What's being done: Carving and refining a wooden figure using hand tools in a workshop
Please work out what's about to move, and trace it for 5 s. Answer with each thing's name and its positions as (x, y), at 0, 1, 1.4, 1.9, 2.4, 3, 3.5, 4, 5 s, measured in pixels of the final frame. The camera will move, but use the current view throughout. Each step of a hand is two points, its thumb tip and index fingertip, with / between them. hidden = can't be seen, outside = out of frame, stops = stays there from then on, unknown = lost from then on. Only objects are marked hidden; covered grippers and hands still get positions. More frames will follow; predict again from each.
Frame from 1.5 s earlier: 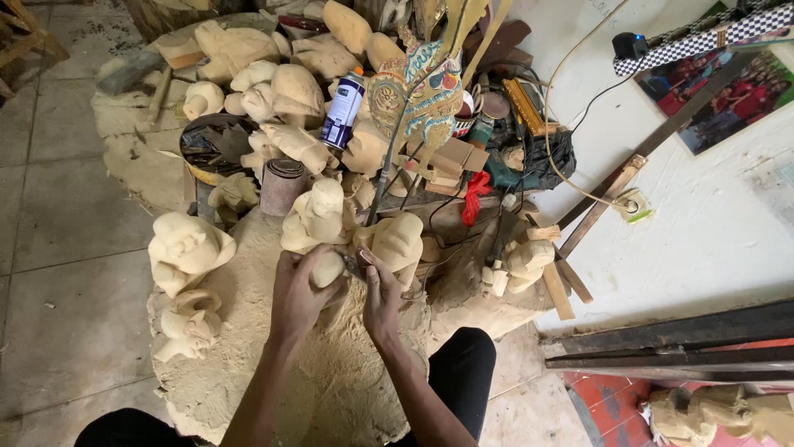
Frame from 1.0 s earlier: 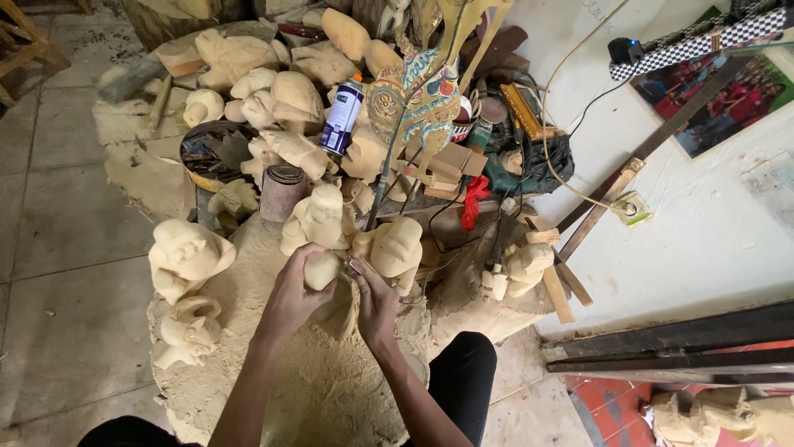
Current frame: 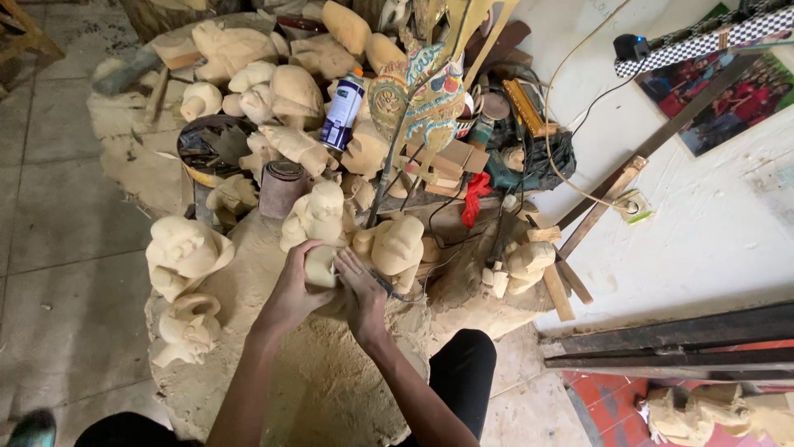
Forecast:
pale wooden figure with blocky body and narrow end: (323, 271) (334, 275) (333, 275) (336, 274) (335, 272) (350, 277) (336, 289) (320, 310) (324, 288)
small folded piece of sandpaper: (337, 263) (350, 263) (350, 264) (346, 269) (351, 265) (373, 260) (361, 269) (341, 300) (336, 282)
left hand: (336, 299)/(323, 244) (352, 291)/(331, 251) (353, 290)/(334, 249) (351, 295)/(337, 251) (350, 299)/(339, 254) (362, 301)/(352, 257) (347, 315)/(347, 270) (346, 322)/(312, 282) (321, 311)/(315, 270)
right hand: (341, 276)/(336, 262) (354, 276)/(347, 261) (356, 286)/(351, 270) (345, 289)/(336, 277) (339, 287)/(331, 278) (381, 264)/(372, 256) (364, 274)/(351, 264) (344, 311)/(338, 292) (341, 300)/(330, 289)

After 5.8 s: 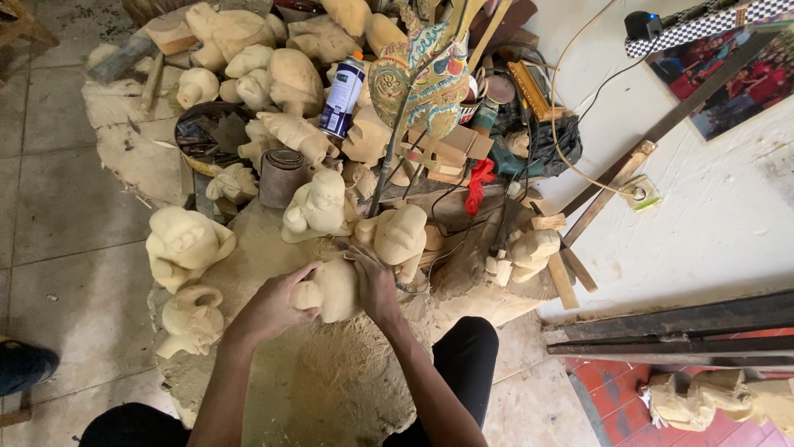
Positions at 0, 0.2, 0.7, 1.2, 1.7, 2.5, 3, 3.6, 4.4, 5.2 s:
pale wooden figure with blocky body and narrow end: (331, 292) (331, 295) (336, 292) (323, 282) (324, 279) (324, 277) (325, 278) (323, 283) (328, 295) (328, 293)
small folded piece of sandpaper: (350, 255) (339, 256) (354, 256) (348, 267) (331, 287) (333, 278) (349, 268) (344, 266) stops
left hand: (321, 317)/(325, 264) (323, 316)/(328, 264) (326, 319)/(328, 265) (306, 304)/(304, 262) (324, 318)/(309, 260) (339, 313)/(305, 266) (344, 310)/(298, 271) (340, 322)/(298, 269) (346, 311)/(328, 250) (343, 317)/(321, 248)
right hand: (355, 262)/(343, 257) (340, 271)/(331, 267) (358, 267)/(348, 259) (352, 278)/(344, 265) (330, 297)/(321, 289) (332, 291)/(321, 282) (349, 281)/(342, 268) (342, 283)/(333, 272) stops

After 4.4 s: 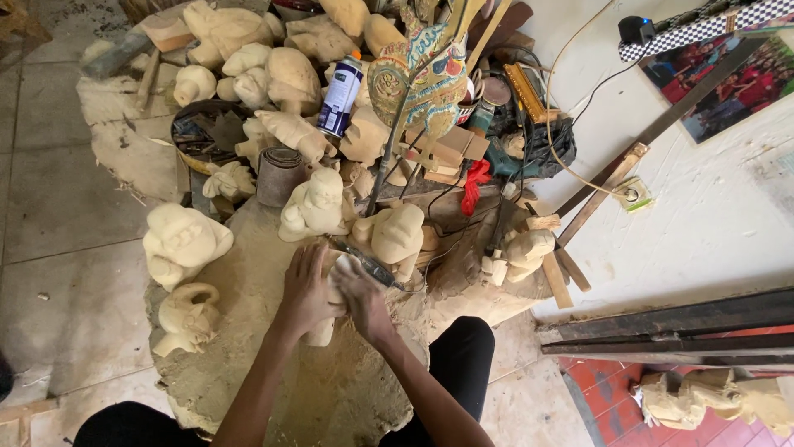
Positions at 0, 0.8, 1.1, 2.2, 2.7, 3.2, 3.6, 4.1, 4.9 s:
small folded piece of sandpaper: (342, 266) (343, 261) (330, 273) (337, 268) (328, 272) (331, 271) (345, 256) (341, 262) (334, 267)
right hand: (338, 283)/(330, 271) (335, 280)/(329, 271) (340, 272)/(332, 262) (330, 290)/(321, 280) (322, 293)/(314, 281) (324, 293)/(317, 282) (340, 275)/(331, 263) (331, 279)/(326, 267) (328, 291)/(319, 280)

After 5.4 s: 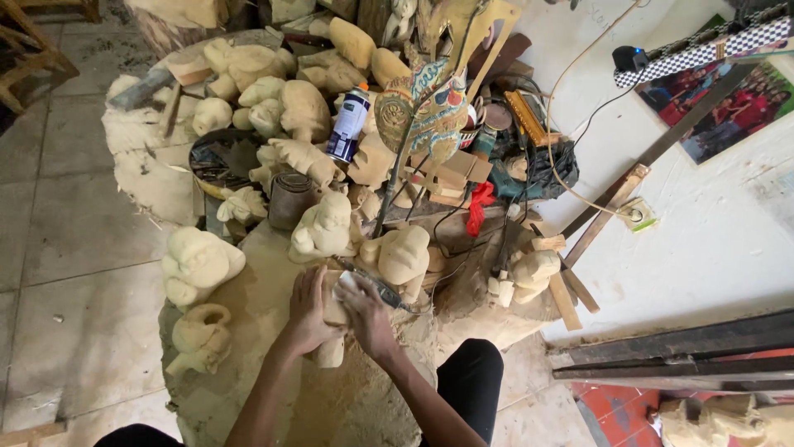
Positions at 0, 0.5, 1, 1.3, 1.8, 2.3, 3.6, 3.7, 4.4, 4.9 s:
right hand: (349, 294)/(341, 283) (340, 309)/(328, 298) (349, 308)/(337, 294) (349, 301)/(342, 290) (347, 298)/(339, 286) (346, 303)/(340, 286) (338, 303)/(338, 285) (332, 313)/(325, 298) (347, 296)/(339, 288) (354, 289)/(346, 277)

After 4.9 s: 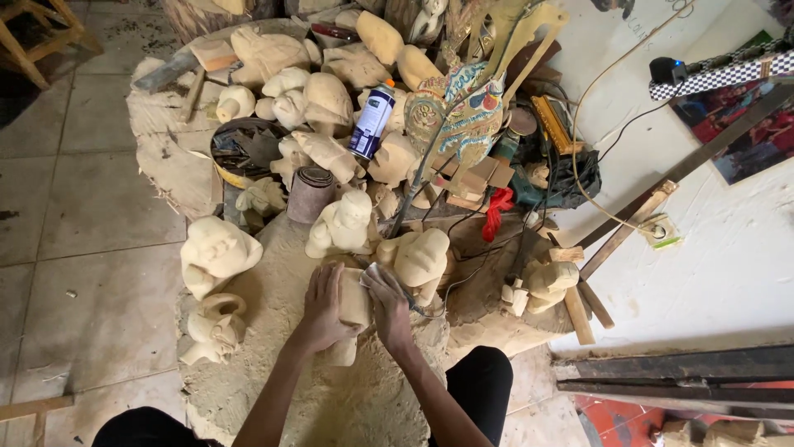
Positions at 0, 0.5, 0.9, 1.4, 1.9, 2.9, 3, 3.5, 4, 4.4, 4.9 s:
small folded piece of sandpaper: (371, 274) (374, 273) (360, 279) (366, 274) (374, 273) (366, 269) (350, 282) (350, 285) (374, 276) (368, 281) (364, 283)
left hand: (363, 334)/(345, 263) (360, 333)/(345, 265) (367, 331)/(349, 260) (361, 330)/(344, 263) (361, 333)/(344, 264) (352, 327)/(339, 263) (354, 326)/(340, 261) (354, 326)/(340, 262) (349, 326)/(342, 261) (317, 326)/(332, 258) (342, 347)/(344, 270)
right hand: (371, 287)/(364, 275) (373, 290)/(366, 275) (361, 296)/(349, 289) (362, 292)/(354, 283) (369, 289)/(361, 277) (361, 288)/(353, 279) (351, 297)/(343, 289) (351, 297)/(347, 286) (373, 285)/(366, 275) (368, 293)/(361, 282) (358, 305)/(350, 296)

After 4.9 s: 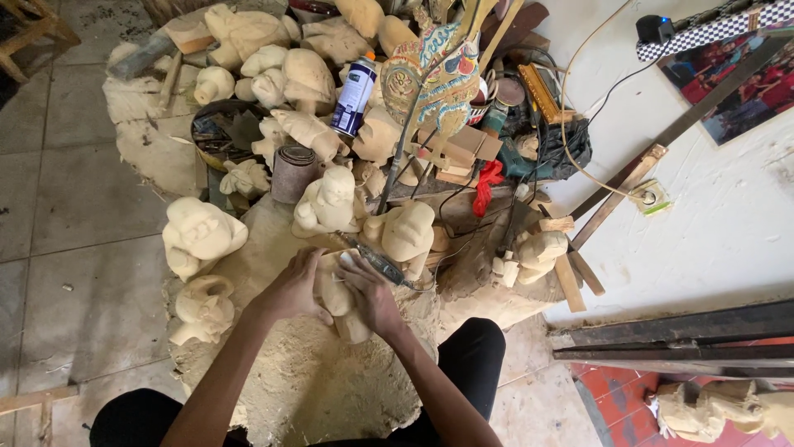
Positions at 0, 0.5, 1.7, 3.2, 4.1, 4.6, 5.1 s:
pale wooden figure with blocky body and narrow end: (339, 292) (341, 286) (327, 275) (333, 278) stops
small folded piece of sandpaper: (347, 260) (339, 270) (374, 278) (377, 296) (377, 296) hidden hidden
dark corded rotary carving tool: (382, 266) (382, 266) (382, 266) (367, 256) (357, 264) stops
left hand: (331, 325)/(329, 249) (340, 315)/(324, 249) (325, 303)/(306, 236) (340, 300)/(307, 238) (342, 299)/(315, 236) (347, 298)/(323, 233) (347, 301)/(323, 236)
right hand: (343, 282)/(334, 273) (340, 287)/(328, 279) (367, 276)/(368, 259) (381, 283)/(373, 251) (372, 289)/(372, 251) (367, 287)/(367, 249) (366, 283)/(372, 253)

